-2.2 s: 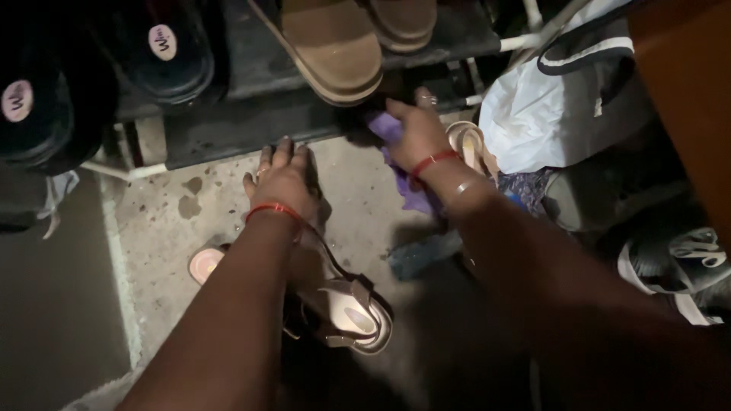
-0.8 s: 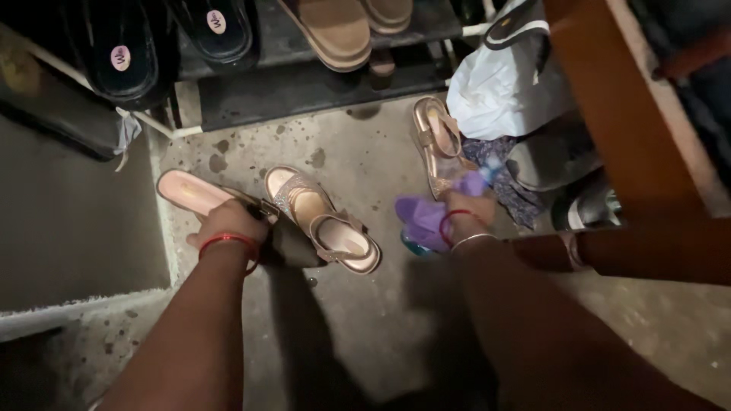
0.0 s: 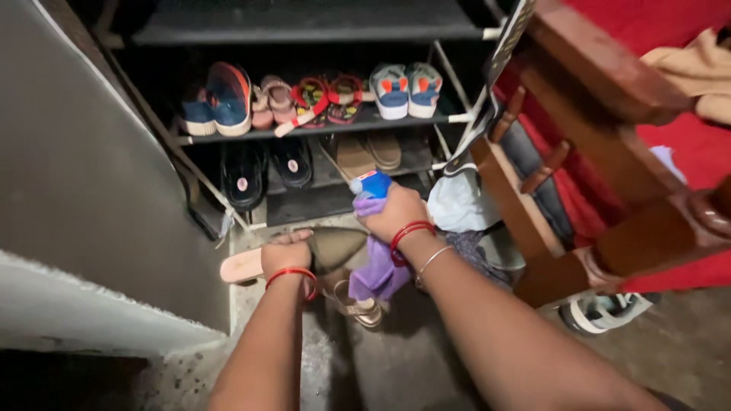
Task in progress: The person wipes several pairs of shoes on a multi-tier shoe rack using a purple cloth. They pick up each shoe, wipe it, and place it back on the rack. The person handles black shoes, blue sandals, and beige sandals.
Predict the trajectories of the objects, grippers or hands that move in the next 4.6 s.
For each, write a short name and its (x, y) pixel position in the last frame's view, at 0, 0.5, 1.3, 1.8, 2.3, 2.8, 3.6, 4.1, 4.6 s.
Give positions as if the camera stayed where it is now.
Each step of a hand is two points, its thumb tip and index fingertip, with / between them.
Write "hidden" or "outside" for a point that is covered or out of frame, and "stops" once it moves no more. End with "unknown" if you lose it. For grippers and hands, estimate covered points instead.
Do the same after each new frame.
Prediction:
purple cloth: (377, 265) (345, 292) (346, 317) (385, 298) (391, 302) (368, 226) (368, 235) (369, 199) (385, 208)
blue spray bottle: (377, 205) (333, 231) (319, 238) (356, 240) (349, 255) (365, 284) stops
olive pointed mule with pink insole: (299, 253) (333, 193) (328, 194) (310, 218) (313, 231) (309, 228) (320, 238) (299, 253) (297, 248)
left hand: (306, 241)/(310, 234) (287, 195)/(315, 213) (266, 188)/(309, 193) (281, 226)/(275, 219) (295, 244)/(296, 247) (303, 238)/(297, 236) (321, 218)/(326, 209) (320, 233)/(320, 218) (278, 194)/(325, 179)
right hand: (356, 215)/(383, 197) (335, 234)/(344, 186) (315, 253)/(304, 222) (353, 240)/(351, 224) (358, 250)/(353, 236) (381, 179)/(394, 167) (368, 166)/(369, 159) (302, 218)/(293, 194) (316, 202)/(306, 180)

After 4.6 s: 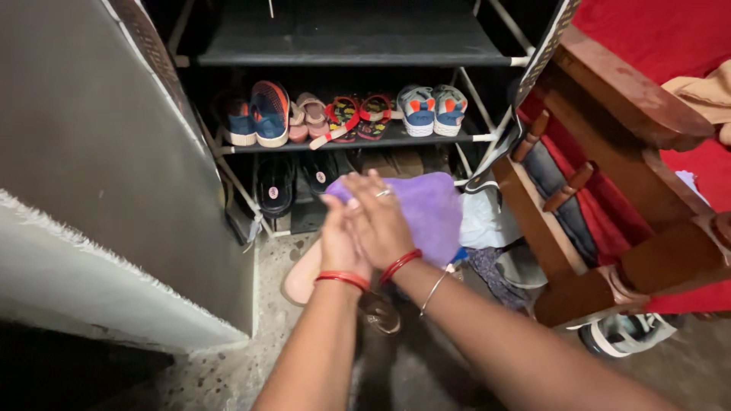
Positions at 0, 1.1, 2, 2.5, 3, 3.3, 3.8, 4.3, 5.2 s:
purple cloth: (423, 212) (406, 230) (419, 212) (435, 197) (320, 218) (380, 173) (348, 212) (383, 188) (373, 214)
olive pointed mule with pink insole: (337, 245) (351, 255) (360, 240) (366, 208) (328, 187) (368, 209) (318, 183) (347, 199) (351, 235)
left hand: (324, 194)/(367, 182) (323, 201)/(386, 218) (353, 262)/(344, 254) (348, 232)/(352, 239) (326, 222)/(338, 221) (355, 221)/(369, 226) (321, 209)/(360, 193) (335, 223)/(363, 225) (361, 259)/(347, 267)
right hand: (358, 203)/(349, 182) (388, 278)/(354, 203) (369, 244)/(347, 209) (425, 169)/(423, 142) (322, 242)/(317, 208) (388, 162)/(395, 127) (329, 243)/(345, 205) (393, 188)/(393, 176) (385, 217)/(385, 205)

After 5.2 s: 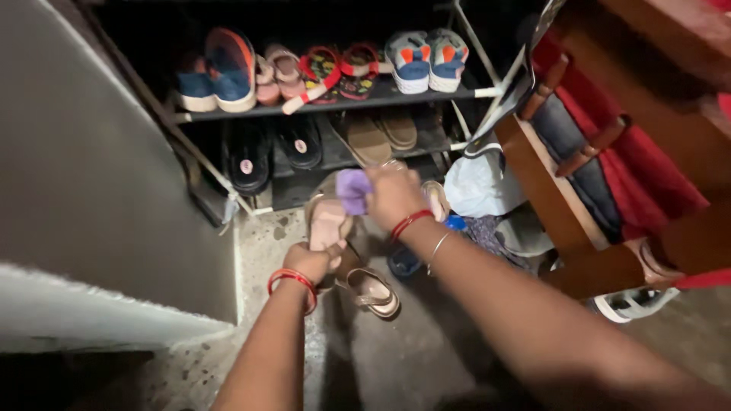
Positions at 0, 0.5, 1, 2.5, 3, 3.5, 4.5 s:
purple cloth: (355, 192) (398, 228) (384, 229) (421, 278) (406, 289) (413, 283) (417, 263)
blue spray bottle: (417, 252) (417, 252) (417, 252) (419, 253) (396, 261) (374, 283) (374, 281)
olive pointed mule with pink insole: (329, 219) (345, 186) (365, 180) stops
beige ankle-strap sandal: (365, 285) (365, 285) (365, 285) (352, 276) (348, 278) (351, 290) (339, 249)
left hand: (344, 243)/(329, 251) (356, 209)/(351, 216) (368, 187)/(356, 191) (365, 292)/(356, 286) (354, 298)/(342, 294) (352, 289)/(346, 296) (329, 252)/(332, 240)
right hand: (370, 195)/(370, 181) (390, 187)/(397, 191) (381, 193)/(387, 184) (432, 232)/(446, 234) (388, 258)/(394, 242) (358, 285)/(361, 273) (388, 223)/(390, 217)

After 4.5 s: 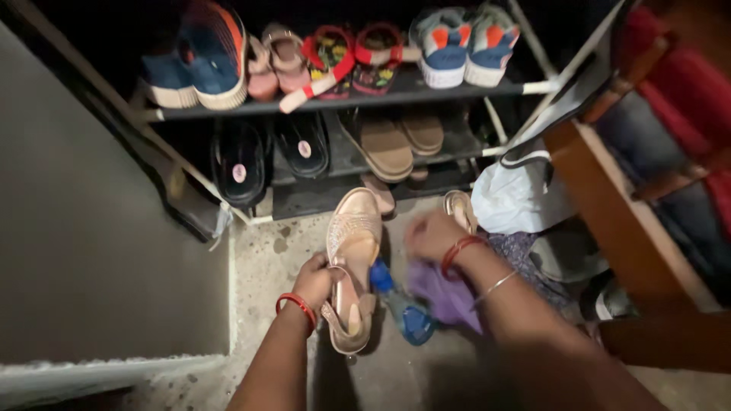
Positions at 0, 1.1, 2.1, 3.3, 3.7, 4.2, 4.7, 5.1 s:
purple cloth: (443, 292) (358, 195) (353, 294) (360, 275) (418, 242) (429, 241) (420, 203) (402, 257)
beige ankle-strap sandal: (352, 268) (341, 227) (334, 273) (331, 217) (330, 205) (320, 191) stops
beige ankle-strap sandal: (460, 223) (460, 223) (460, 223) (460, 223) (460, 223) (420, 256) (367, 255) (353, 262)
left hand: (341, 274)/(343, 258) (333, 234)/(332, 215) (317, 249)/(338, 259) (312, 197)/(322, 207) (320, 195)/(316, 209) (375, 215)/(345, 199) (331, 252)/(340, 234) (325, 268)/(330, 247)
right hand: (410, 244)/(412, 237) (350, 239)/(341, 210) (365, 347)/(345, 339) (344, 246)/(339, 217) (425, 228)/(421, 213) (434, 255)/(410, 222) (438, 171)/(430, 153) (389, 258)/(377, 231)

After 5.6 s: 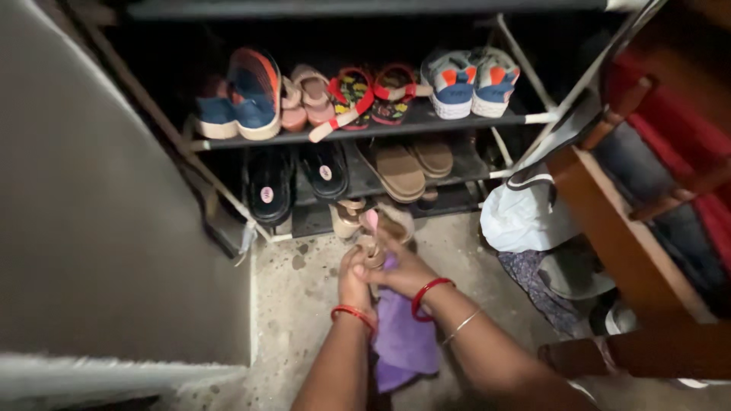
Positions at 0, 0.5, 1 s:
purple cloth: (402, 337) (391, 274) (383, 269)
beige ankle-strap sandal: (346, 217) (338, 224) (333, 228)
beige ankle-strap sandal: (383, 237) (366, 225) (354, 238)
left hand: (359, 251)/(360, 245) (356, 241)/(343, 210) (331, 246)/(325, 232)
right hand: (358, 272)/(374, 235) (362, 248)/(369, 219) (367, 236)/(360, 221)

